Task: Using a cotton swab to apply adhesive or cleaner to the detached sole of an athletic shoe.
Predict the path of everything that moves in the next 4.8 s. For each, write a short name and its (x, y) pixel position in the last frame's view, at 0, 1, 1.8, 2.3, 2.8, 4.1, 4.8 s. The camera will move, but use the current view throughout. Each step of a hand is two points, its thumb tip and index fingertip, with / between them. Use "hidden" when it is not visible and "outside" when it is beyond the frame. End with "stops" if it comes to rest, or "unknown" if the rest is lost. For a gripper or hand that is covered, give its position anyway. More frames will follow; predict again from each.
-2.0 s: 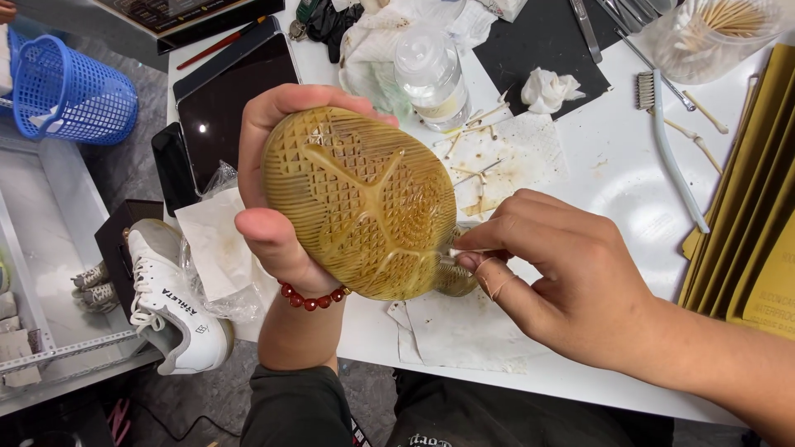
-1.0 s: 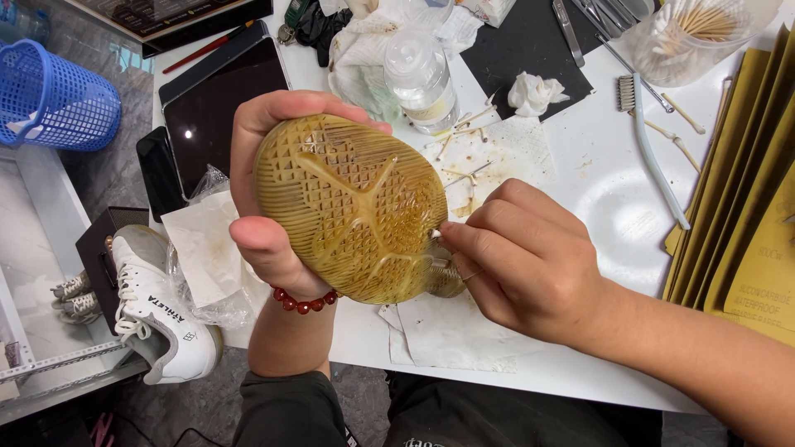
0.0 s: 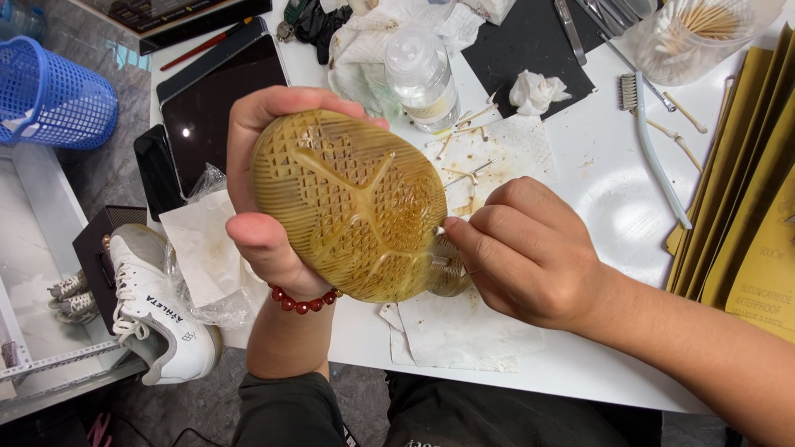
athletic shoe with tan rubber sole: (353, 207) (351, 210) (363, 229) (369, 220) (370, 226) (355, 218) (353, 232)
cotton swab: (450, 232) (439, 242) (444, 259) (448, 249) (450, 254) (439, 247) (460, 239)
left hand: (238, 248)/(309, 105) (217, 238)/(313, 112) (283, 288)/(322, 130) (322, 277)/(314, 121) (301, 276)/(317, 129) (229, 264)/(313, 119) (206, 246)/(329, 133)
right hand: (450, 227)/(456, 221) (447, 248)/(445, 232) (455, 266)/(453, 261) (464, 257)/(456, 243) (460, 257)/(455, 246) (451, 245)/(465, 251) (471, 234)/(467, 219)

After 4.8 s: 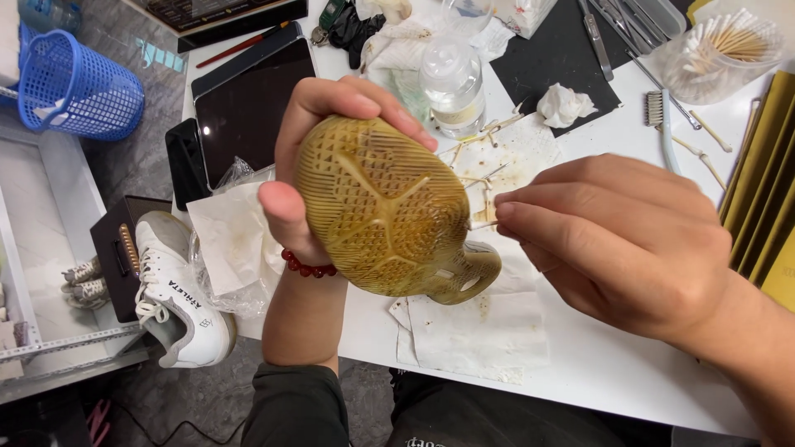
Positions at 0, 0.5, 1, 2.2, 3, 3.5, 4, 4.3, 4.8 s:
athletic shoe with tan rubber sole: (388, 211) (383, 221) (387, 224) (393, 232) (395, 238) (402, 232) (419, 232) (410, 238) (397, 248)
cotton swab: (489, 223) (427, 262) (426, 244) (442, 233) (457, 235) (460, 218) (487, 215) (477, 220) (459, 229)
left hand: (255, 208)/(369, 118) (280, 220)/(387, 131) (285, 221)/(391, 138) (320, 235)/(393, 134) (359, 266)/(400, 152) (378, 249)/(399, 141) (410, 272)/(408, 139) (388, 268)/(405, 143) (374, 283)/(390, 158)
right hand: (499, 221)/(499, 203) (447, 250)/(442, 240) (436, 247)/(441, 242) (460, 234)/(449, 221) (481, 255)/(468, 239) (531, 252)/(479, 199) (496, 220)/(493, 228) (530, 269)/(502, 229) (482, 256)/(475, 240)

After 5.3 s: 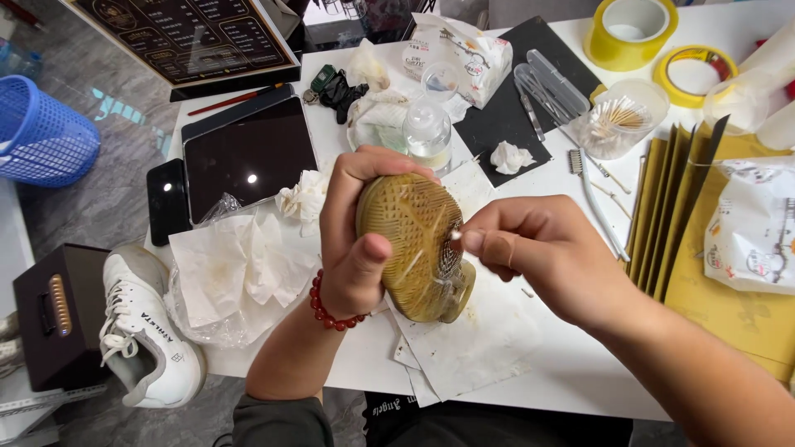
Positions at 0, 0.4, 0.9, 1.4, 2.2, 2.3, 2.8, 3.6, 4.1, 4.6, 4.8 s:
athletic shoe with tan rubber sole: (414, 246) (412, 253) (420, 255) (423, 257) (426, 252) (433, 257) (426, 241) (398, 216) (402, 217) (398, 222) (396, 220)
cotton swab: (465, 236) (472, 250) (456, 260) (455, 264) (459, 249) (462, 259) (474, 238) (472, 220) (450, 252) (472, 213) (467, 206)
left hand: (378, 244)/(404, 168) (351, 252)/(402, 184) (375, 275)/(410, 193) (390, 283)/(410, 195) (396, 281)/(401, 191) (397, 287)/(406, 196) (355, 251)/(404, 185) (286, 212)/(377, 153) (312, 220)/(388, 157) (298, 219)/(379, 157) (292, 215)/(375, 152)
right hand: (472, 247)/(464, 263) (475, 260)/(473, 240) (468, 262)/(468, 252) (468, 272)/(468, 274) (475, 253)/(471, 239) (484, 261)/(480, 252) (488, 244)/(480, 259) (478, 236)/(478, 214) (459, 242)/(466, 235) (477, 216)/(484, 206) (483, 219)/(474, 195)

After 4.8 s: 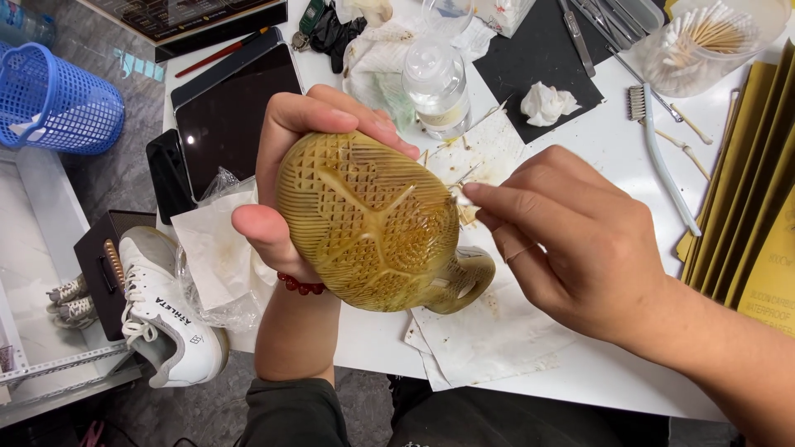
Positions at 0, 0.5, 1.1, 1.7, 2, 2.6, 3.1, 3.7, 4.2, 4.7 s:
athletic shoe with tan rubber sole: (373, 225) (375, 230) (368, 239) (371, 243) (376, 251) (378, 255) (374, 253) (366, 257) (357, 266) (359, 258)
cotton swab: (470, 197) (459, 226) (463, 233) (466, 239) (460, 241) (462, 242) (455, 236) (497, 208) hidden hidden
left hand: (230, 236)/(348, 132) (226, 245)/(350, 143) (214, 249)/(350, 172) (221, 271)/(356, 188) (228, 283)/(363, 195) (236, 288)/(364, 201) (229, 293)/(365, 205) (217, 262)/(346, 178) (209, 253)/(337, 167) (214, 232)/(344, 154)
right hand: (491, 212)/(477, 184) (467, 224)/(467, 218) (471, 235)/(473, 225) (486, 234)/(479, 226) (483, 236)/(473, 227) (484, 239)/(473, 231) (483, 235)/(472, 223) (514, 227)/(505, 185) (573, 138)/(560, 106) (638, 117)/(584, 120)

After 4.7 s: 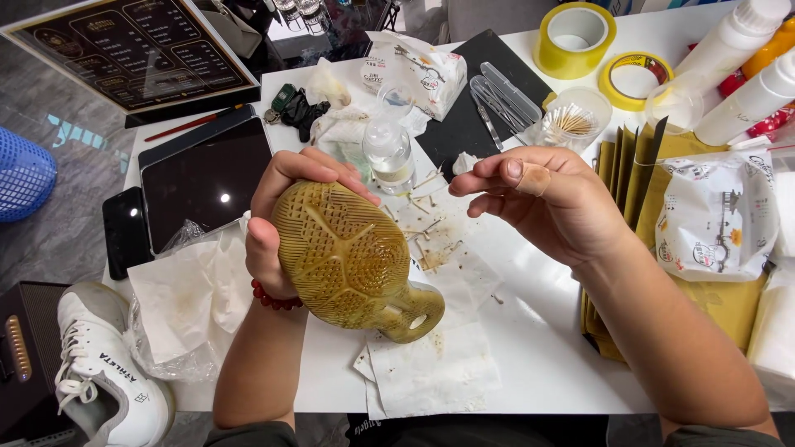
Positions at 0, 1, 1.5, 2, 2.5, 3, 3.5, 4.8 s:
athletic shoe with tan rubber sole: (347, 258) (336, 240) (342, 234) (344, 235) (332, 246) (306, 251) (306, 249) (322, 231)
cotton swab: hidden hidden hidden hidden hidden (531, 79) (410, 224) (376, 278)
left hand: (247, 229)/(333, 189) (249, 203)/(315, 169) (258, 200)/(318, 164) (277, 202)/(329, 162) (265, 210)/(322, 160) (231, 206)/(300, 161) (224, 204)/(300, 167) (261, 197)/(305, 164)
right hand: (513, 164)/(485, 169) (563, 120)/(568, 113) (664, 64)/(647, 54) (543, 122)/(564, 104) (558, 114)/(576, 100) (538, 67)/(548, 63) (425, 221)/(414, 209) (380, 274)/(371, 265)

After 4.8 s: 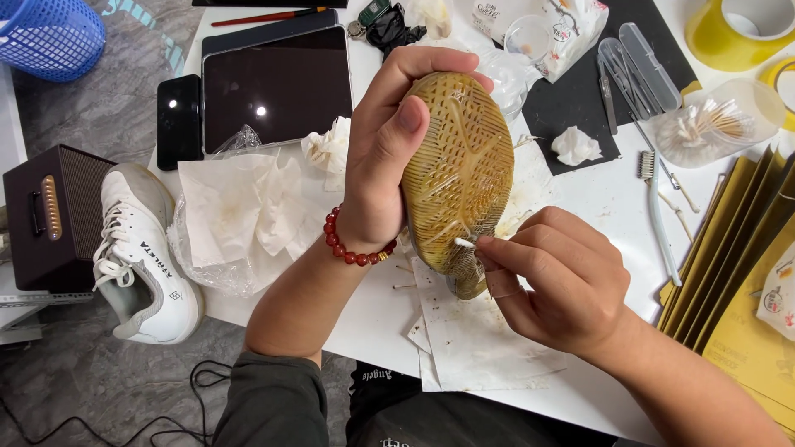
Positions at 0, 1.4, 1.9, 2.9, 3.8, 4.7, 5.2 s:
athletic shoe with tan rubber sole: (457, 178) (450, 169) (452, 169) (450, 164) (450, 162) (448, 165) (448, 184)
cotton swab: (484, 251) (478, 278) (480, 280) (463, 267) (462, 266) (467, 264) (475, 281)
left hand: (407, 107)/(459, 79) (387, 111)/(441, 84) (391, 113)/(442, 86) (384, 103)/(437, 91) (379, 101)/(434, 86) (378, 101)/(433, 76) (401, 142)/(427, 106)
right hand: (487, 246)/(488, 235) (474, 260)/(484, 267) (478, 262)/(485, 259) (470, 262)/(469, 251) (464, 260)/(476, 256) (476, 265)/(475, 257) (503, 300)/(488, 265)

